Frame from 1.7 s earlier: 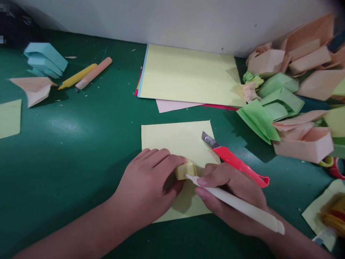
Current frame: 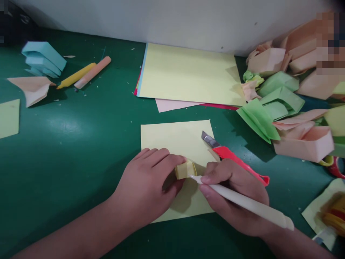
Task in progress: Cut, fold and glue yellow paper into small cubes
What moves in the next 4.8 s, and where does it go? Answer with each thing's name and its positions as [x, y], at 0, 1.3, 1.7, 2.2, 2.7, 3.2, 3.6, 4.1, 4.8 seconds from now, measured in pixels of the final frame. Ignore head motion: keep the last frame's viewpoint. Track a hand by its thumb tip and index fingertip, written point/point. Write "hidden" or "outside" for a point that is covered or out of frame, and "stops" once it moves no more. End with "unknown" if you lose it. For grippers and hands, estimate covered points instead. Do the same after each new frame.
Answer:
white pen: [243, 201] [248, 195] [250, 197] [238, 200] [235, 201] [241, 205] [257, 207] [260, 207] [261, 209]
right hand: [201, 188]/[207, 185] [208, 184]/[214, 184] [211, 190]/[216, 192] [201, 192]/[206, 188] [197, 190]/[202, 188] [202, 195]/[207, 192] [218, 196]/[219, 198] [221, 192]/[220, 196] [219, 193]/[221, 195]

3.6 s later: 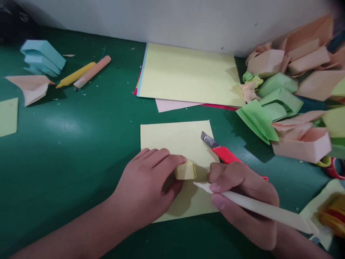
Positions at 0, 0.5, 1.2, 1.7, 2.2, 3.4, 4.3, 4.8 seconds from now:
small yellow paper cube: [185, 170] [185, 172] [186, 174] [184, 168] [180, 170] [181, 164] [187, 173] [186, 174]
white pen: [256, 206] [259, 206] [259, 209] [259, 201] [251, 208] [246, 196] [242, 192] [238, 193]
left hand: [178, 174]/[184, 164] [173, 174]/[184, 164] [179, 178]/[184, 166] [176, 174]/[184, 159] [156, 179]/[168, 158] [181, 173]/[180, 159] [188, 180]/[182, 171] [189, 177]/[182, 170]
right hand: [217, 195]/[218, 198] [220, 192]/[219, 196] [218, 193]/[220, 195] [221, 185]/[226, 186] [219, 193]/[217, 190] [212, 190]/[213, 180] [203, 179]/[214, 184] [199, 180]/[211, 183]

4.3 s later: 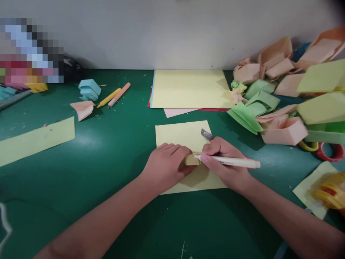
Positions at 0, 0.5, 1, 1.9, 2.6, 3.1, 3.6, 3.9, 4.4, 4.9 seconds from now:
small yellow paper cube: [192, 160] [191, 159] [191, 159] [191, 158] [191, 158] [191, 157] [191, 158] [190, 155] [186, 150] [185, 145]
white pen: [227, 161] [225, 162] [223, 163] [228, 157] [229, 157] [230, 157] [236, 157] [241, 153] [238, 152] [236, 154]
left hand: [193, 164]/[188, 158] [193, 161]/[188, 156] [191, 163]/[187, 156] [191, 163]/[188, 156] [191, 164]/[188, 156] [191, 163]/[189, 155] [189, 163]/[189, 154] [187, 158]/[187, 150] [183, 156]/[184, 144] [177, 159]/[174, 145]
right hand: [201, 156]/[210, 161] [198, 157]/[207, 160] [196, 160]/[203, 160] [202, 153]/[209, 157] [203, 152]/[211, 156] [204, 152]/[212, 157] [210, 151]/[217, 156] [217, 147]/[223, 152] [214, 146]/[219, 150] [213, 149]/[218, 153]

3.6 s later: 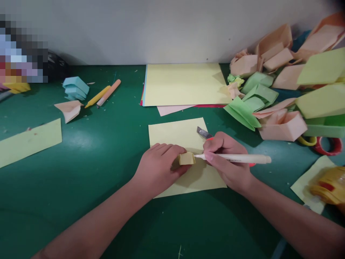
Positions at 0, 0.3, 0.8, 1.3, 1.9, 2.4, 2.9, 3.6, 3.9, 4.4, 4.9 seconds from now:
small yellow paper cube: [187, 158] [185, 155] [181, 151] [180, 146] [180, 146] [180, 146] [180, 146] [180, 146] [178, 143] [158, 141] [174, 163]
white pen: [233, 158] [239, 153] [234, 152] [232, 154] [233, 157] [225, 166] [220, 174] [237, 188] [242, 213] [194, 205] [140, 189]
left hand: [185, 164]/[184, 155] [182, 159]/[182, 151] [178, 156]/[178, 144] [172, 161]/[167, 147] [175, 165]/[174, 164] [184, 171]/[179, 164] [192, 187]/[186, 181] [179, 166]/[176, 152] [181, 150]/[179, 138] [165, 144]/[159, 135] [173, 160]/[178, 156]
right hand: [205, 152]/[213, 157] [213, 148]/[219, 152] [209, 147]/[215, 151] [209, 150]/[214, 154] [210, 156]/[213, 155] [205, 173]/[208, 166] [199, 189]/[205, 179] [207, 193]/[213, 193] [223, 199]/[212, 201] [197, 193]/[178, 188] [179, 184]/[178, 144]

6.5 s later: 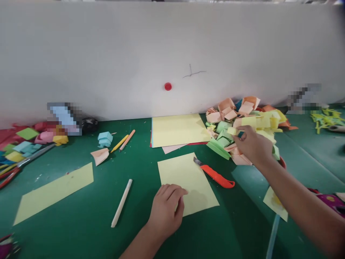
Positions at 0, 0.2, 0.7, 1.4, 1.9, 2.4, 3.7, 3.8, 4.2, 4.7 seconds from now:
red utility knife: [215, 175] [215, 175] [215, 175] [215, 175] [215, 175] [215, 175] [218, 179] [218, 178] [222, 177] [222, 176]
square yellow paper sheet: [186, 182] [186, 182] [186, 182] [186, 182] [186, 182] [186, 182] [186, 182] [186, 182] [185, 183] [188, 190]
left hand: [180, 197]/[187, 196] [180, 197]/[187, 195] [181, 196]/[187, 190] [183, 196]/[189, 192] [183, 194]/[188, 188] [182, 194]/[186, 183] [184, 196]/[189, 196] [184, 196]/[189, 196] stops
right hand: [233, 136]/[237, 131] [234, 134]/[235, 127] [234, 137]/[234, 128] [232, 137]/[234, 130] [235, 137]/[235, 132] [241, 138]/[236, 131] [226, 185]/[219, 176] [226, 184]/[220, 175] [227, 184]/[222, 176] [227, 184]/[223, 176]

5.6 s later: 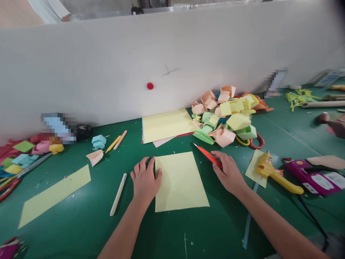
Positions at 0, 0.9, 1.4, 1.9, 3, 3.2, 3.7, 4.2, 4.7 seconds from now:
square yellow paper sheet: [180, 180] [175, 180] [175, 181] [175, 181] [172, 181] [172, 180] [171, 179] [173, 179] [173, 176]
left hand: [158, 168]/[155, 159] [151, 174]/[155, 160] [165, 177]/[174, 172] [166, 177]/[173, 173] [194, 208]/[187, 174] [198, 215]/[189, 175] [191, 196]/[189, 179] [182, 193]/[187, 190] [181, 197]/[187, 193]
right hand: [215, 163]/[211, 154] [204, 194]/[194, 181] [203, 218]/[189, 191] [198, 206]/[190, 193] [187, 181]/[188, 183] [189, 181]/[188, 183] [197, 186]/[192, 187] [190, 185]/[191, 188] [190, 181]/[192, 184]

